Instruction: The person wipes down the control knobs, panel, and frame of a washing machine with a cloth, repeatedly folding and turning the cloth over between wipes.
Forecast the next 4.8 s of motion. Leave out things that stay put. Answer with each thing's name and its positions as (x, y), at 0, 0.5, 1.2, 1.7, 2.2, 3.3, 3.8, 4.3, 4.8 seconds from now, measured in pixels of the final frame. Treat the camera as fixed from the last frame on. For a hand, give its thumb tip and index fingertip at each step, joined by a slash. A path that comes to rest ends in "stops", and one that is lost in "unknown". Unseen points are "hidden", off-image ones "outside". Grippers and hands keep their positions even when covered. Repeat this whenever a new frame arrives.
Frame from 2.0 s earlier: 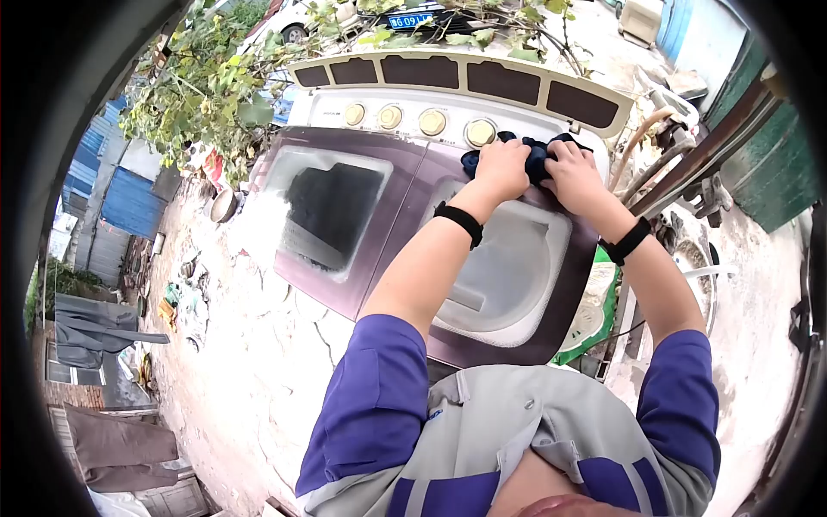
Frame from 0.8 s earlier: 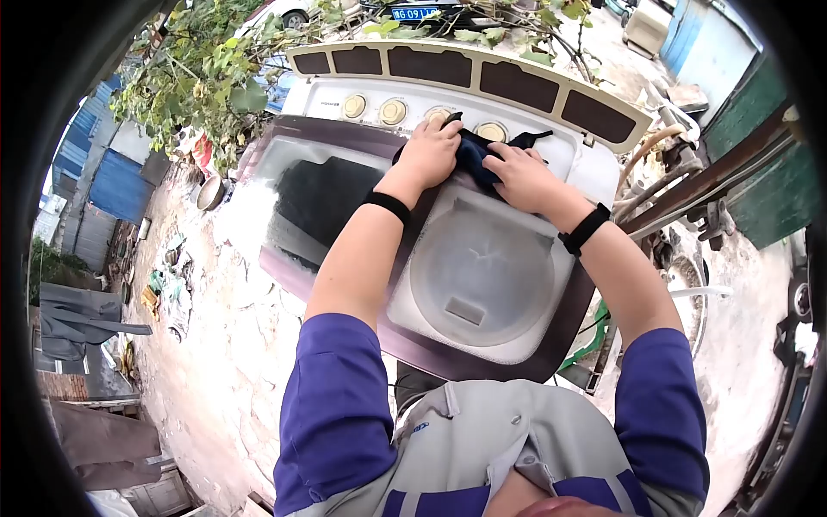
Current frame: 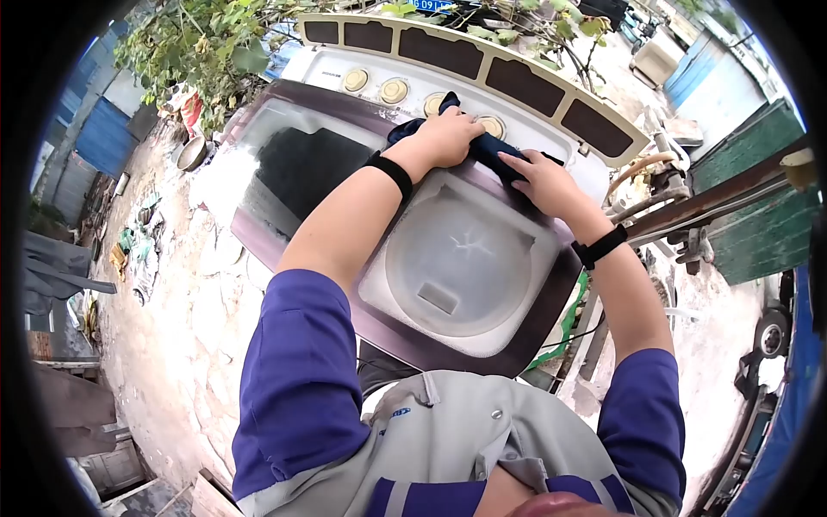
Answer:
dark blue cloth: (486, 147) (464, 137) (471, 137) (500, 154) (461, 133) (501, 155) (499, 155) (494, 143) (495, 148)
left hand: (468, 147)/(476, 131) (452, 131)/(450, 126) (454, 123)/(452, 118) (483, 156)/(478, 147) (443, 126)/(445, 124) (494, 179)/(499, 166) (484, 182)/(490, 165) (480, 179)/(492, 159) (476, 178)/(493, 172)
right hand: (518, 183)/(505, 157) (497, 157)/(490, 154) (492, 150)/(485, 148) (533, 176)/(516, 165) (482, 155)/(478, 157) (540, 171)/(532, 162) (534, 173)/(528, 158) (524, 148)/(512, 129) (521, 155)/(516, 114)

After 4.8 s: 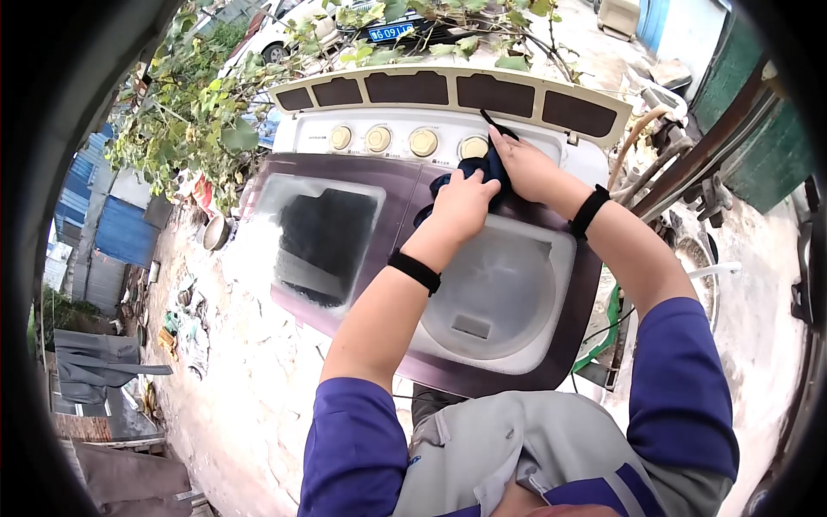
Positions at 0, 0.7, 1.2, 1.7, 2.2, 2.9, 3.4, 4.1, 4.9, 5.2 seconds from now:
dark blue cloth: (485, 168) (492, 176) (482, 168) (477, 169) (480, 171) (478, 172) (496, 174) (505, 171) stops
left hand: (475, 204)/(490, 192) (489, 216)/(490, 194) (490, 212)/(487, 190) (493, 207)/(487, 186) (488, 212)/(485, 193) (485, 211)/(486, 194) (507, 218)/(506, 201) (513, 209)/(509, 200) (508, 203)/(503, 192) (509, 200)/(502, 191)
right hand: (513, 165)/(494, 127) (530, 190)/(507, 149) (512, 172)/(490, 140) (502, 165)/(482, 132) (509, 173)/(489, 140) (509, 171)/(487, 140) (536, 175)/(518, 145) (531, 183)/(530, 152) (527, 171)/(530, 149) (522, 180)/(524, 158)

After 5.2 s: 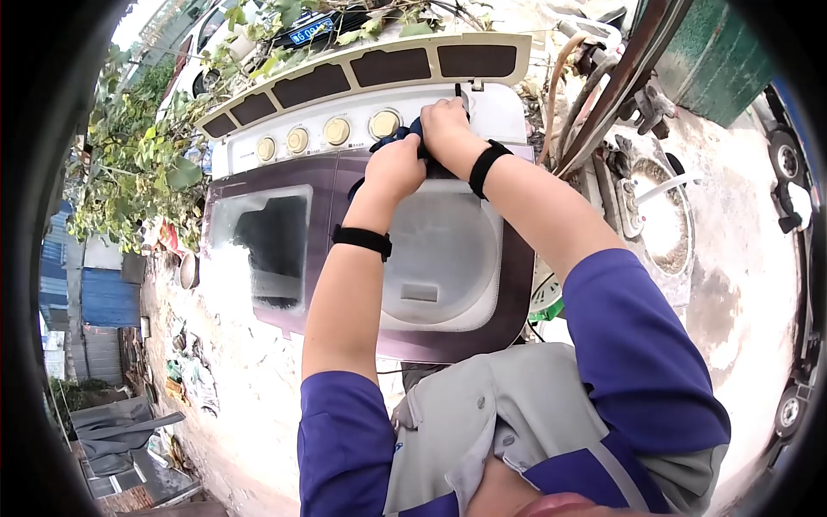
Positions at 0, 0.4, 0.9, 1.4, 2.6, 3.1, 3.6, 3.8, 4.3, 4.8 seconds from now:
dark blue cloth: (413, 132) (425, 128) (426, 130) (427, 136) (416, 135) (442, 144) (581, 185) (593, 194) (629, 194) (605, 175)
left hand: (422, 162)/(414, 155) (420, 159)/(413, 150) (413, 157)/(413, 151) (415, 152)/(410, 146) (406, 142)/(400, 142) (415, 173)/(418, 158) (569, 181)/(564, 165) (582, 149)/(563, 148) (630, 185)/(622, 197) (598, 127)/(602, 131)
right hand: (437, 139)/(434, 117) (467, 111)/(443, 103) (462, 112)/(456, 102) (465, 131)/(463, 123) (457, 129)/(450, 121) (497, 132)/(483, 118) (615, 186)/(610, 184) (659, 180)/(653, 173) (673, 178)/(651, 167) (620, 194)/(603, 183)

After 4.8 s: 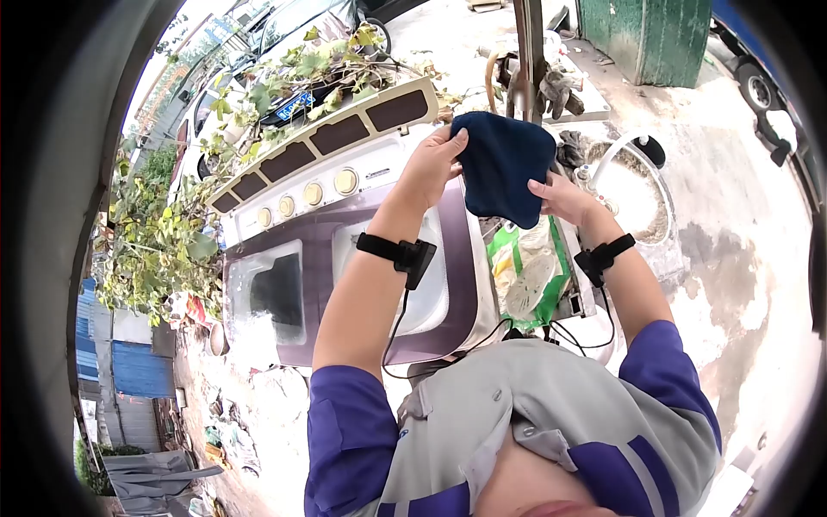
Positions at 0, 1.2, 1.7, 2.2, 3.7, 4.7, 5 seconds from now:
dark blue cloth: (504, 164) (397, 230) (390, 223) (345, 185) (375, 172) (371, 177) (380, 192)
left hand: (464, 128)/(475, 129) (351, 239)/(345, 223) (370, 260)/(365, 236) (358, 225)/(356, 213) (401, 206)/(385, 183) (390, 200)/(381, 181) (382, 219)/(379, 195)
right hand: (529, 176)/(525, 174) (444, 194)/(440, 172) (429, 230)/(407, 208) (357, 165)/(344, 162) (359, 158)/(343, 166) (354, 166)/(340, 167) (382, 174)/(371, 181)

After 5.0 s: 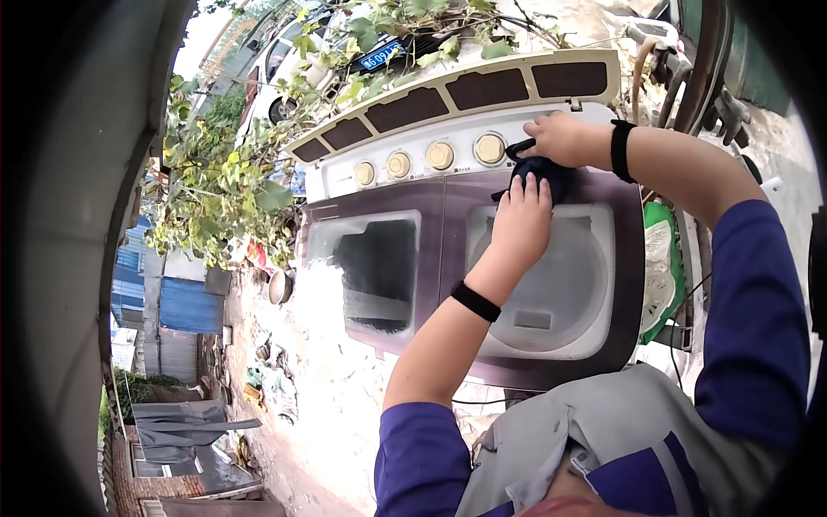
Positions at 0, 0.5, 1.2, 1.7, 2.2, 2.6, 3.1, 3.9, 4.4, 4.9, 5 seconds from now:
dark blue cloth: (540, 174) (541, 174) (522, 190) (498, 207) (472, 210) (464, 199) (448, 174) (445, 180) (450, 167) (448, 179) (447, 165)
left hand: (542, 211)/(542, 180) (539, 220)/(538, 188) (526, 235)/(524, 204) (479, 248)/(483, 218) (459, 237)/(452, 214) (456, 230)/(448, 211) (446, 207)/(449, 192) (443, 219)/(447, 207) (452, 205)/(450, 179) (480, 226)/(461, 198) (475, 211)/(460, 186)
right hand: (544, 152)/(524, 157) (532, 152)/(519, 165) (516, 167)/(502, 158) (496, 185)/(487, 177) (460, 196)/(453, 185) (495, 193)/(463, 175) (460, 149)/(461, 151) (467, 163)/(466, 161) (459, 150)/(460, 150) (448, 154)/(435, 157) (450, 145)/(444, 145)

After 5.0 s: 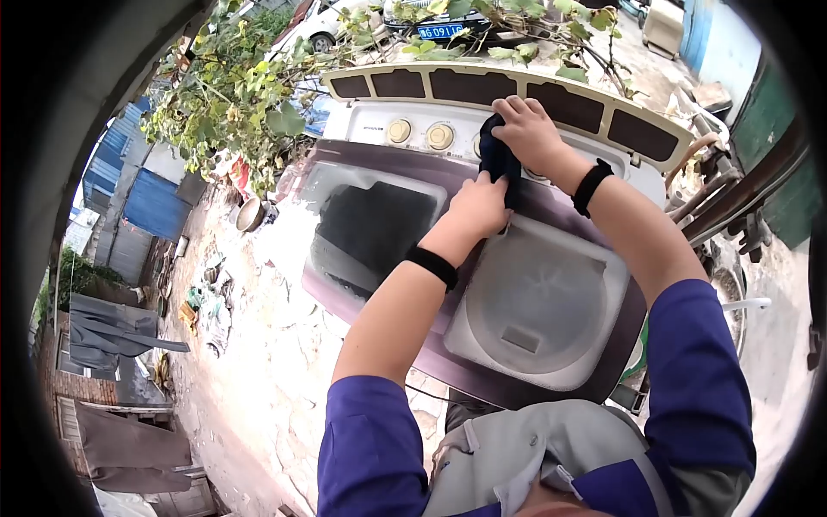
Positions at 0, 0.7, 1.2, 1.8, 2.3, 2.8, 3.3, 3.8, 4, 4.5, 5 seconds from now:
dark blue cloth: (499, 159) (507, 189) (514, 178) (508, 169) (509, 169) (509, 166) (508, 163) (511, 165) (523, 183) (510, 161) (519, 171)
left hand: (509, 215)/(502, 184) (496, 248)/(503, 213) (514, 230)/(514, 203) (514, 219)/(514, 201) (526, 226)/(526, 213) (519, 213)/(519, 190) (525, 206)/(520, 187) (528, 210)/(527, 188) (515, 227)/(522, 194) (522, 209)/(518, 176) (516, 225)/(519, 189)
right hand: (511, 141)/(504, 139) (532, 175)/(511, 164) (518, 165)/(514, 148) (514, 161)/(511, 145) (512, 176)/(494, 130) (517, 165)/(502, 131) (515, 166)/(493, 126) (513, 171)/(495, 131) (527, 163)/(514, 154) (510, 135)/(504, 116) (535, 152)/(537, 132)

